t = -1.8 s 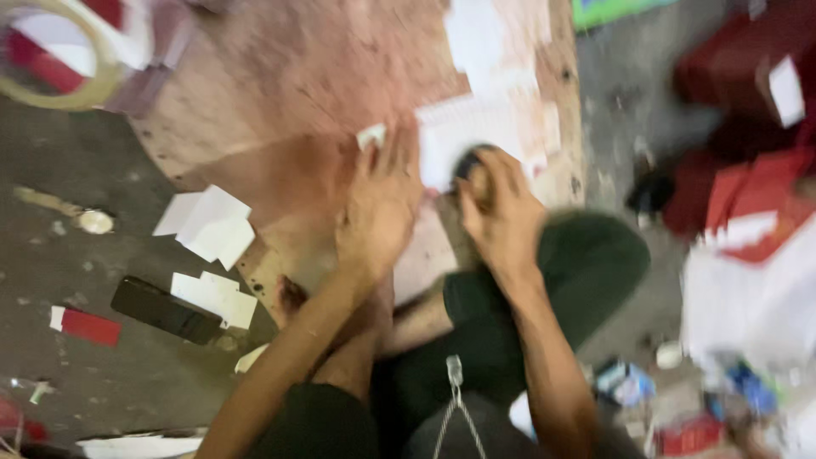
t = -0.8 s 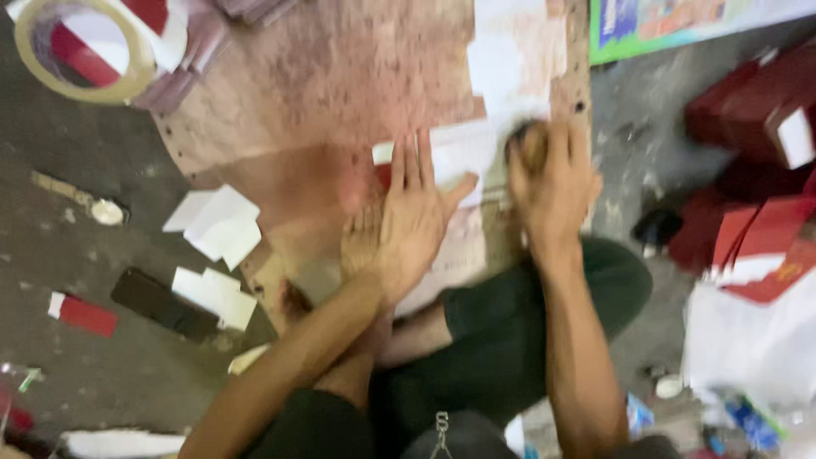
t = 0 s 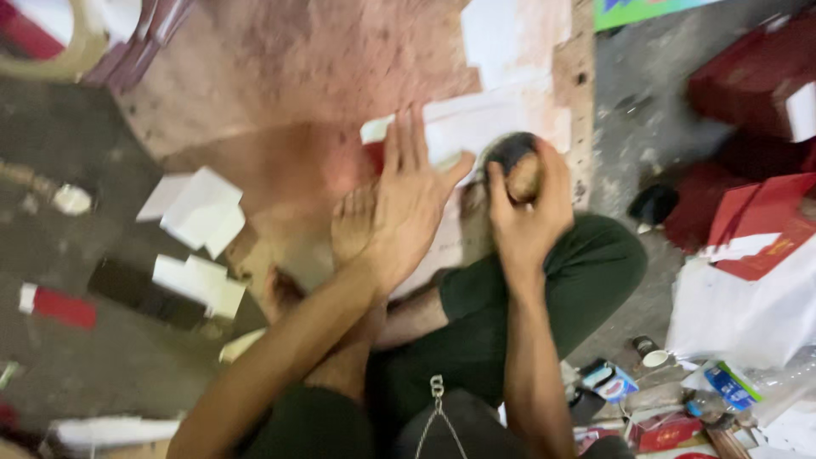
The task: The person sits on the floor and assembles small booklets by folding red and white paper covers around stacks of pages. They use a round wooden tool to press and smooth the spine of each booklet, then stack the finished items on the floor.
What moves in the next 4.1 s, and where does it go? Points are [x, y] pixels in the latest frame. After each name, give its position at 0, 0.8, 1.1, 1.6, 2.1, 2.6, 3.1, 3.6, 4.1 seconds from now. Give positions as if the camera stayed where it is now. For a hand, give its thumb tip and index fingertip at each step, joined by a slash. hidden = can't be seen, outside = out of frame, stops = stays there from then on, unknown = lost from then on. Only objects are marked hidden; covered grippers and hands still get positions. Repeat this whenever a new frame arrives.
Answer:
round dark pressing tool: [516, 166] [686, 71] stops
stack of red and white card blanks: [459, 131] [480, 157] [471, 149] [470, 165] [268, 162] stops
stack of red and white card blanks: hidden hidden hidden hidden [510, 153] [474, 148] [488, 173] [435, 253] [462, 254]
left hand: [438, 184]/[467, 154] [438, 181]/[434, 145] [428, 169]/[448, 120] [427, 165]/[431, 148] [454, 177]/[471, 114] [443, 153]/[451, 93] [445, 156]/[466, 107] [408, 265]/[410, 230] [427, 287]/[435, 249]
right hand: [505, 156]/[552, 131] [496, 200]/[480, 142] [476, 218]/[465, 165] [447, 193]/[527, 111] [475, 201]/[504, 130] [475, 202]/[537, 157] [467, 257]/[497, 232] [465, 255]/[464, 241] [459, 263]/[478, 249]

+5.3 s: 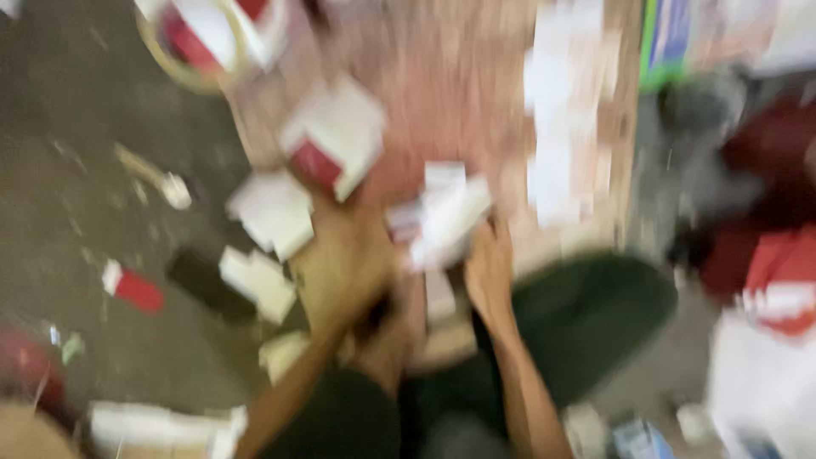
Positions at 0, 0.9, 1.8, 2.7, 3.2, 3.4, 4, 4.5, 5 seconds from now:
stack of red and white card blanks: [440, 222] [412, 188] [440, 221] [388, 184] [432, 200] [415, 172] [426, 210] [437, 250] [432, 262]
left hand: [424, 233]/[416, 202] [411, 207]/[401, 180] [417, 225]/[405, 199] [399, 229]/[392, 220] [398, 218]/[397, 197] [401, 219]/[398, 197] [413, 247]/[410, 221] [435, 247]/[434, 218] [421, 266]/[419, 240]
right hand: [466, 227]/[465, 208] [460, 199]/[461, 192] [481, 224]/[477, 210] [468, 239]/[482, 218] [461, 232]/[466, 219] [458, 240]/[462, 225] [468, 221]/[464, 215] [455, 247]/[459, 233] [480, 267]/[477, 248]

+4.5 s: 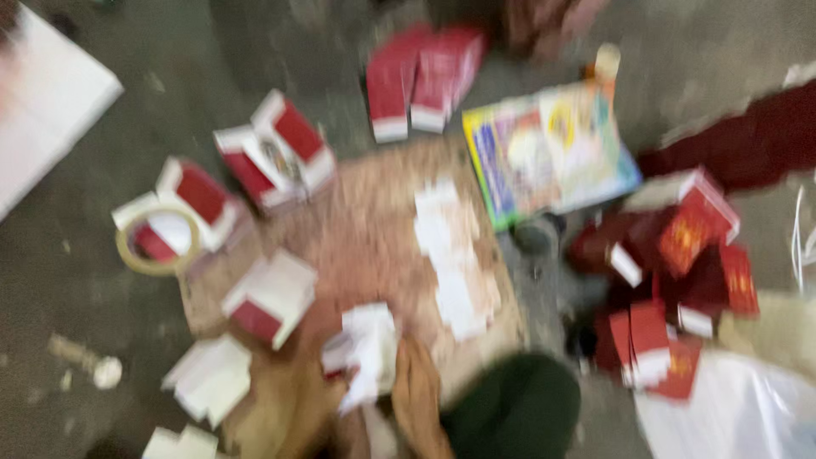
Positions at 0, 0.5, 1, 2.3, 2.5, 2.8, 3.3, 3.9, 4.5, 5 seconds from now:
stack of red and white card blanks: [361, 357] [360, 372] [355, 323] [345, 309] [343, 317] [342, 320] [333, 301] [344, 301] [344, 311] [345, 312]
left hand: [359, 354]/[354, 330] [351, 378]/[346, 355] [347, 355]/[337, 334] [336, 308]/[323, 293] [339, 325]/[325, 311] [338, 327]/[325, 313] [336, 311]/[323, 298] [341, 338]/[328, 323] [340, 310]/[326, 293] [337, 312]/[323, 295]
right hand: [377, 353]/[379, 340] [400, 365]/[395, 349] [390, 329]/[390, 321] [373, 304]/[370, 295] [384, 323]/[379, 308] [378, 322]/[378, 310] [371, 308]/[372, 293] [383, 335]/[380, 330] [373, 302]/[369, 290] [371, 304]/[366, 289]

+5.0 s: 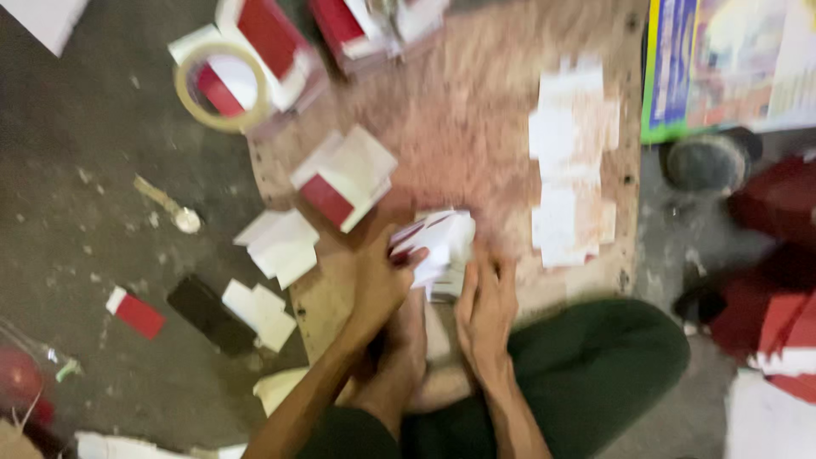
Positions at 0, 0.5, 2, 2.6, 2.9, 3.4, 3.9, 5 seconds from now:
stack of red and white card blanks: [431, 246] [433, 249] [434, 272] [423, 249] [414, 243] [420, 224] [417, 241] [405, 211]
left hand: [422, 243]/[410, 220] [423, 246]/[412, 222] [422, 249]/[408, 233] [404, 240]/[385, 226] [412, 248]/[409, 230] [411, 242]/[401, 223] [414, 252]/[403, 233] [414, 249]/[399, 229]
right hand: [465, 248]/[462, 228] [466, 253]/[465, 239] [465, 279]/[471, 255] [484, 366]/[493, 347] [451, 297]/[456, 275] [465, 277]/[466, 259] [455, 275]/[460, 252] [448, 291]/[453, 271]

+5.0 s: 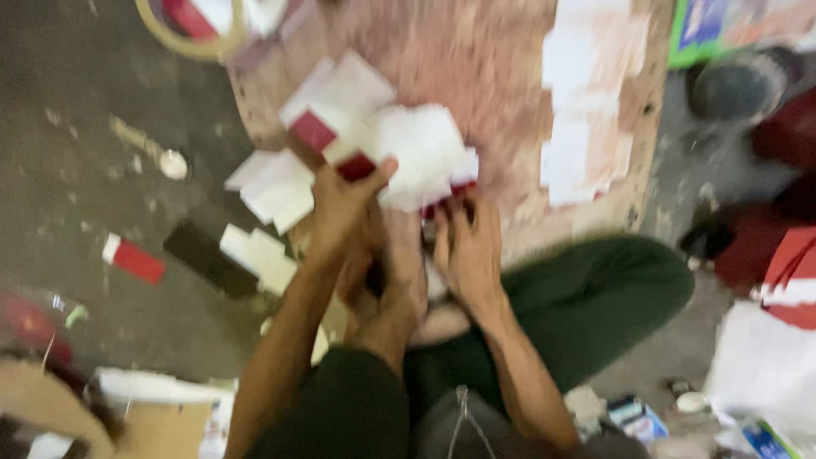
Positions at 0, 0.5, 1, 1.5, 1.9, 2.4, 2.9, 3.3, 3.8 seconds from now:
stack of red and white card blanks: [402, 156] [421, 175] [432, 188] [427, 195] [416, 183] [418, 200] [427, 195] [389, 177] [428, 201]
left hand: [413, 196]/[396, 175] [418, 199]/[401, 178] [426, 181]/[405, 152] [422, 184]/[401, 159] [387, 187]/[375, 172] [394, 190]/[381, 169] [418, 200]/[405, 185] [397, 187]/[396, 180] [429, 225]/[410, 196]
right hand: [450, 238]/[455, 217] [455, 229]/[460, 207] [456, 204]/[465, 181] [462, 209]/[466, 189] [432, 229]/[455, 216] [464, 217]/[470, 209] [468, 224]/[474, 205] [438, 238]/[452, 220] [456, 232]/[464, 213]

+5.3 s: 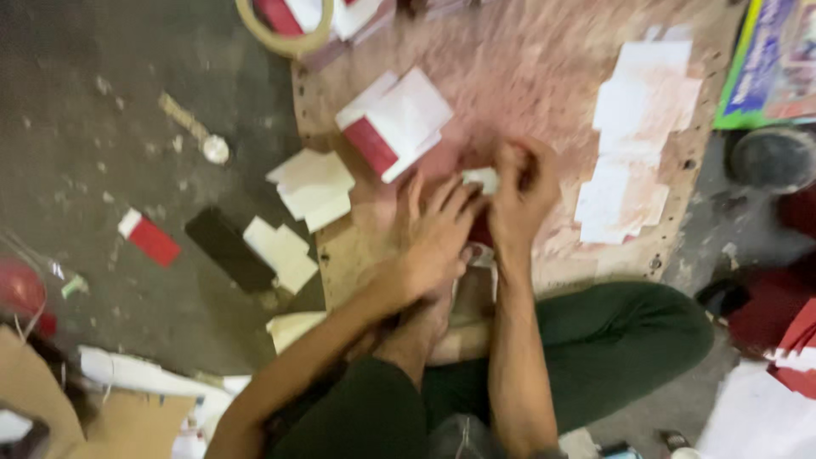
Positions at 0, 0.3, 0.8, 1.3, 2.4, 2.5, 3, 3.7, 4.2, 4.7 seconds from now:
stack of red and white card blanks: [394, 124] [389, 131] [417, 178] [467, 239] [443, 188] [459, 208] [447, 184] [449, 219] [444, 199] [434, 182]
left hand: [466, 259]/[481, 200] [392, 159]/[382, 146] [428, 188]/[421, 165] [449, 231]/[451, 209] [441, 241]/[440, 213] [442, 234]/[441, 206] [441, 244]/[438, 215] [444, 243]/[445, 214] [448, 232]/[436, 212] [443, 241]/[432, 217]
right hand: [500, 151]/[509, 141] [420, 137]/[445, 121] [473, 207]/[485, 186] [484, 223]/[502, 216] [488, 245]/[496, 232] [500, 240]/[499, 226] [489, 252]/[496, 239] [505, 232]/[506, 217] [498, 244]/[501, 231] [491, 243]/[496, 231]

